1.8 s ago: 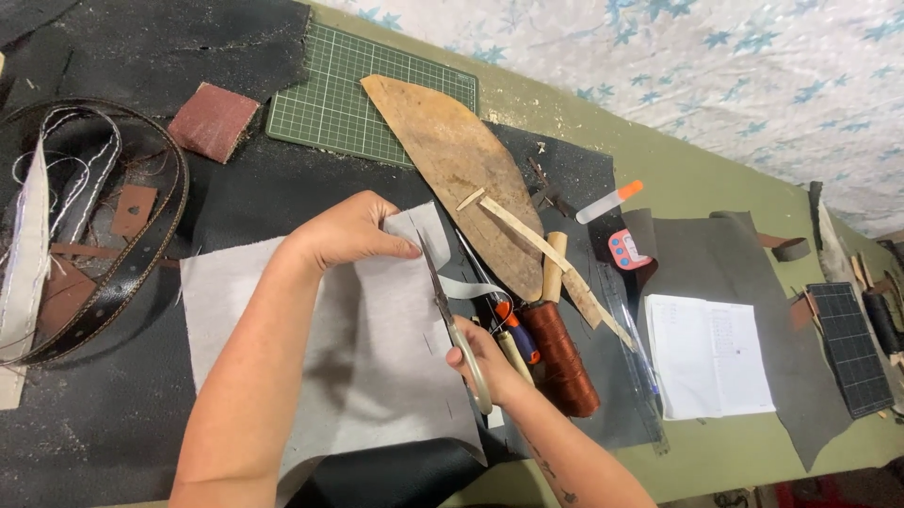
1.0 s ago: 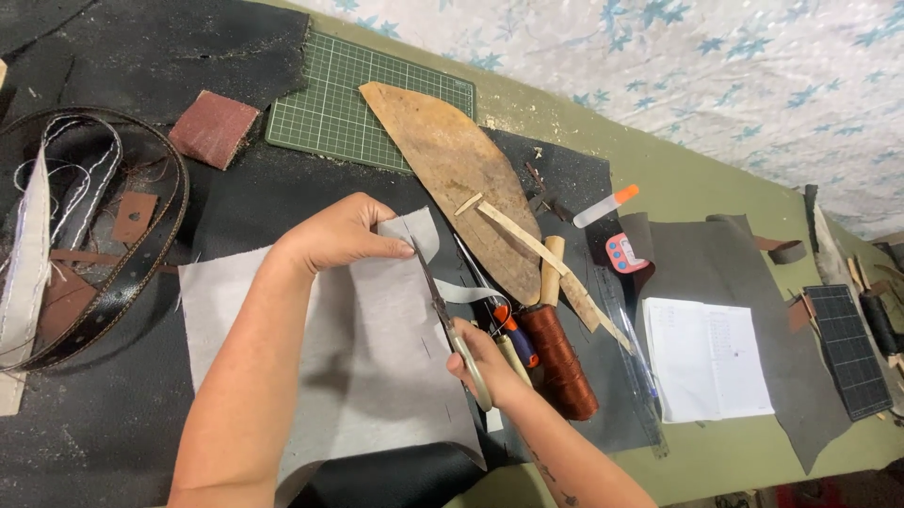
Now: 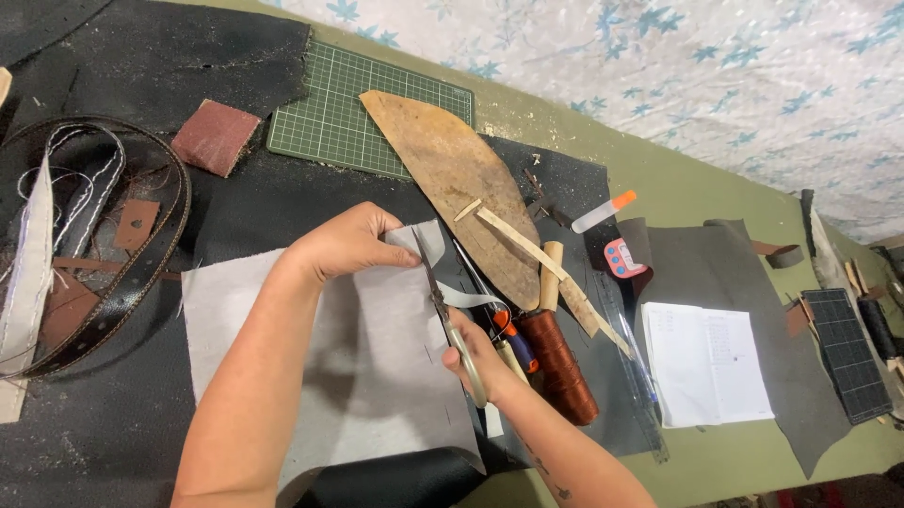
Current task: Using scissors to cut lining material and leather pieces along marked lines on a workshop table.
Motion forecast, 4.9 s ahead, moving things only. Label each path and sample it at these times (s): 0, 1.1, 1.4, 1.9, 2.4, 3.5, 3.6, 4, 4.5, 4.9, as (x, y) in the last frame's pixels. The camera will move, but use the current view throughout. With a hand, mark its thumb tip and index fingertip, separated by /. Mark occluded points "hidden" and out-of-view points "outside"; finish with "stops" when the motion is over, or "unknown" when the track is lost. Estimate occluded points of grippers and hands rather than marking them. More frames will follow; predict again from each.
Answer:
metal scissors: (448, 323) (449, 322) (450, 318) (447, 308) (449, 309) (517, 418) stops
white lining sheet with black backing: (347, 360) (347, 359) (348, 359) (347, 359) (348, 357) (325, 361) (333, 373) (368, 410) (363, 389) (350, 383)
left hand: (425, 267)/(420, 259) (414, 255)/(404, 255) (414, 250)/(408, 254) (421, 254)/(415, 257) (422, 252)/(414, 255) (420, 430)/(424, 370) (435, 489)/(436, 435) outside (365, 426)/(339, 382) (332, 338)/(305, 289)
right hand: (445, 349)/(420, 309) (437, 329)/(444, 342) (452, 335)/(424, 314) (440, 346)/(418, 282) (455, 336)/(427, 293) (513, 451)/(529, 425) stops

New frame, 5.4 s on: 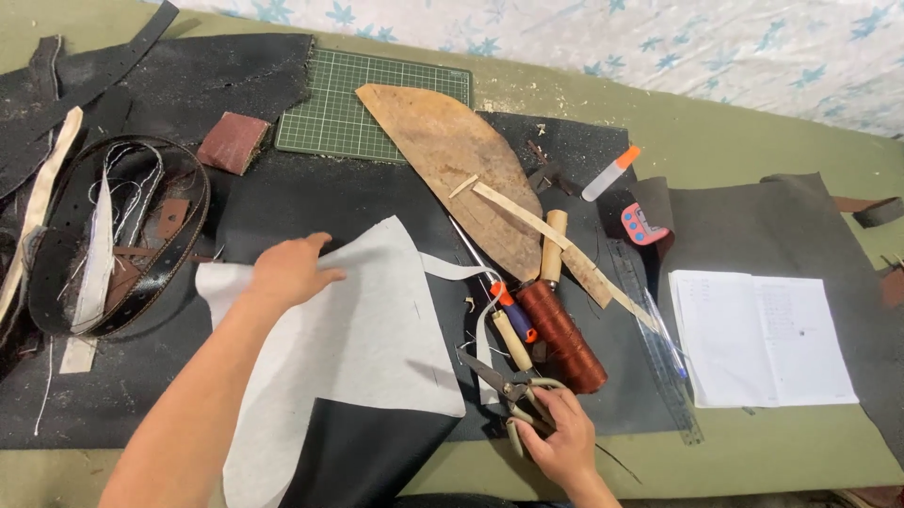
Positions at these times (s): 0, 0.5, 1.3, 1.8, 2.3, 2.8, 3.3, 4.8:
metal scissors: (514, 392) (514, 391) (515, 391) (516, 385) (513, 387) (537, 384) (565, 384) (537, 387)
white lining sheet with black backing: (328, 346) (291, 276) (286, 268) stops
left hand: (342, 273)/(326, 237) (334, 189)/(297, 123) (473, 496)/(490, 447) outside outside (436, 442)/(421, 390) (454, 499)/(454, 444) (483, 395)/(498, 385)
right hand: (515, 419)/(532, 392) (514, 417)/(531, 392) (516, 419)/(533, 391) (517, 415)/(534, 388) (516, 416)/(532, 389) (532, 406)/(551, 388) (549, 394)/(567, 372) (532, 405)/(511, 395)

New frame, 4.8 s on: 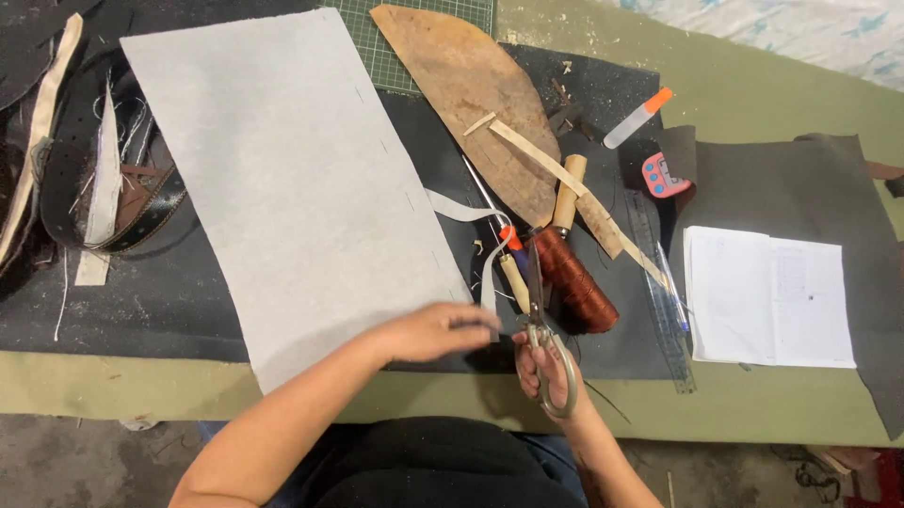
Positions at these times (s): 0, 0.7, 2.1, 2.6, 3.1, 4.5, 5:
metal scissors: (540, 332) (543, 337) (513, 407) (508, 386) (498, 380) stops
white lining sheet with black backing: (290, 190) (290, 190) (290, 190) (307, 200) (305, 204) (299, 202) (302, 209)
left hand: (487, 333)/(502, 327) (457, 280)/(459, 243) (443, 316)/(437, 314) (444, 318)/(438, 311) (454, 361)/(455, 360) (425, 305)/(462, 316) (444, 300)/(452, 320)
right hand: (534, 348)/(513, 338) (537, 351)/(516, 339) (520, 431)/(504, 424) (524, 390)/(497, 411) (503, 386)/(487, 401) (508, 379)/(479, 394) (503, 411)/(483, 384)

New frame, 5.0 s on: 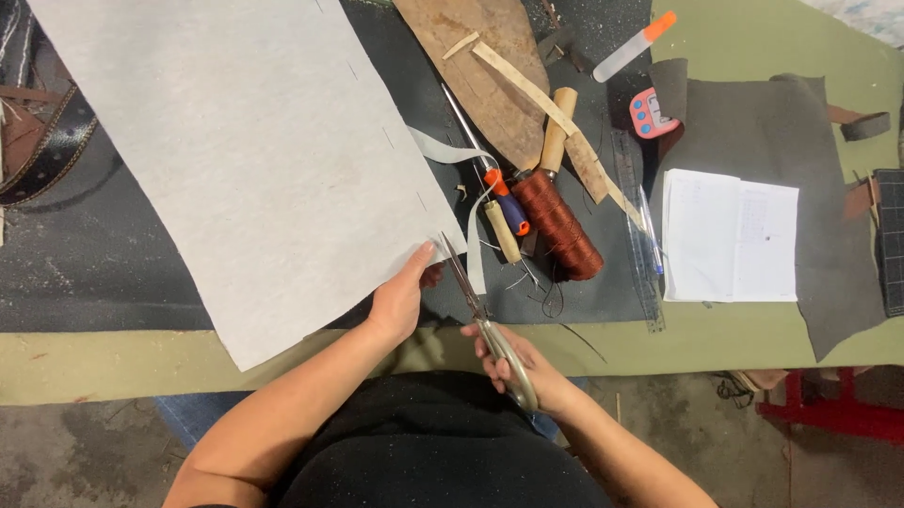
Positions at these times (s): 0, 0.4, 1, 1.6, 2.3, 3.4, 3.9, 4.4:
metal scissors: (483, 322) (474, 314) stops
right hand: (496, 358)/(469, 331) (486, 360)/(457, 326) (491, 352)/(453, 316) (494, 346)/(452, 316) (503, 332)/(453, 324) (500, 334)/(457, 330) (492, 327)/(458, 336) (482, 317)/(464, 339)

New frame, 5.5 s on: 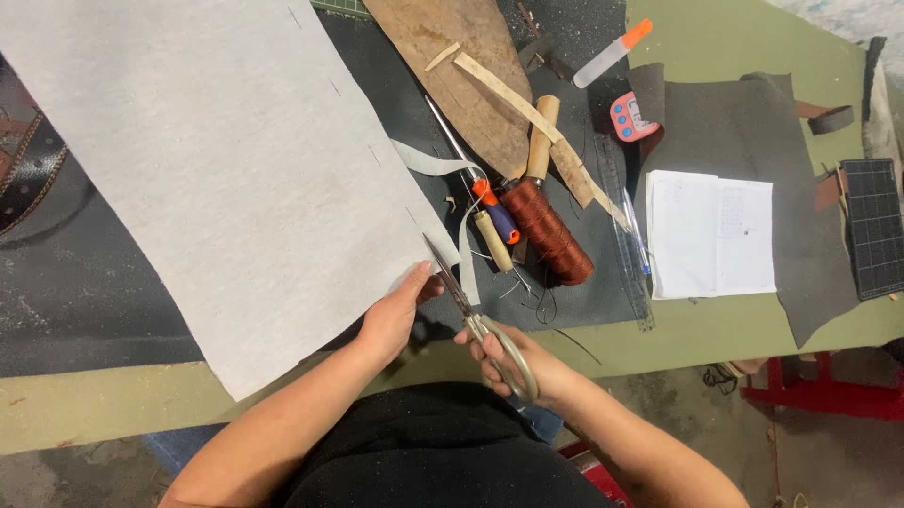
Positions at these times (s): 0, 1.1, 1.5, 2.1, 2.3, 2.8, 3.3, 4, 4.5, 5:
metal scissors: (472, 320) (462, 293) (464, 293) (462, 293) (462, 292) (455, 278) (452, 269) stops
left hand: (425, 262)/(444, 280) (393, 247)/(428, 271) (428, 263)/(426, 267) (423, 262)/(427, 266) (426, 262)/(427, 265) (429, 262)/(435, 270) (424, 278)/(429, 285) (420, 271)/(420, 281) (425, 258)/(422, 266) (423, 271)/(420, 273)
right hand: (480, 327)/(462, 342) (479, 308)/(452, 321) (473, 298)/(457, 323) (467, 297)/(458, 328) (466, 298)/(457, 328) (466, 277)/(439, 300) (460, 266)/(442, 293) (458, 260)/(447, 297) (452, 265)/(449, 301) (457, 269)/(450, 292)

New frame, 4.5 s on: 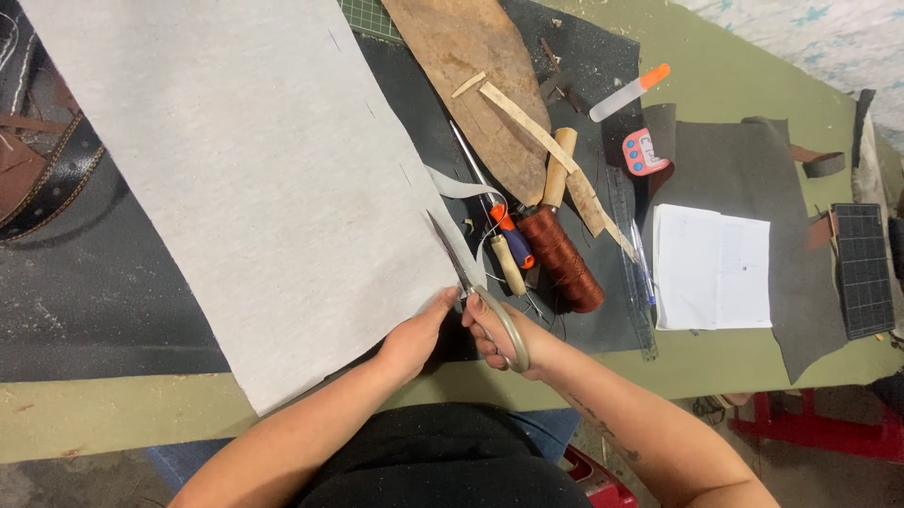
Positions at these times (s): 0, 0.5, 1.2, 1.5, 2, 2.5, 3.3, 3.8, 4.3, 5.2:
metal scissors: (470, 292) (473, 288) (471, 282) (471, 282) (471, 282) (469, 282) (469, 285) (468, 289) (462, 290) (452, 264)
white lining sheet with black backing: (264, 175) (261, 170) (260, 171) (259, 171) (260, 169) (259, 168) (256, 168) (258, 167) (258, 152) (253, 149)
left hand: (450, 282)/(441, 288) (446, 294)/(438, 295) (438, 295)/(434, 304) (447, 291)/(440, 304) (453, 287)/(442, 301) (455, 282)/(445, 291) (458, 323)/(449, 309) (424, 265)/(433, 226) (407, 226)/(411, 227) (413, 234)/(419, 227)
right hand: (472, 289)/(466, 324) (480, 294)/(467, 315) (488, 287)/(470, 310) (481, 282)/(467, 311) (473, 278)/(469, 313) (469, 282)/(468, 314) (464, 290)/(458, 311) (466, 294)/(456, 315) (463, 313)/(450, 308) (460, 275)/(441, 288)

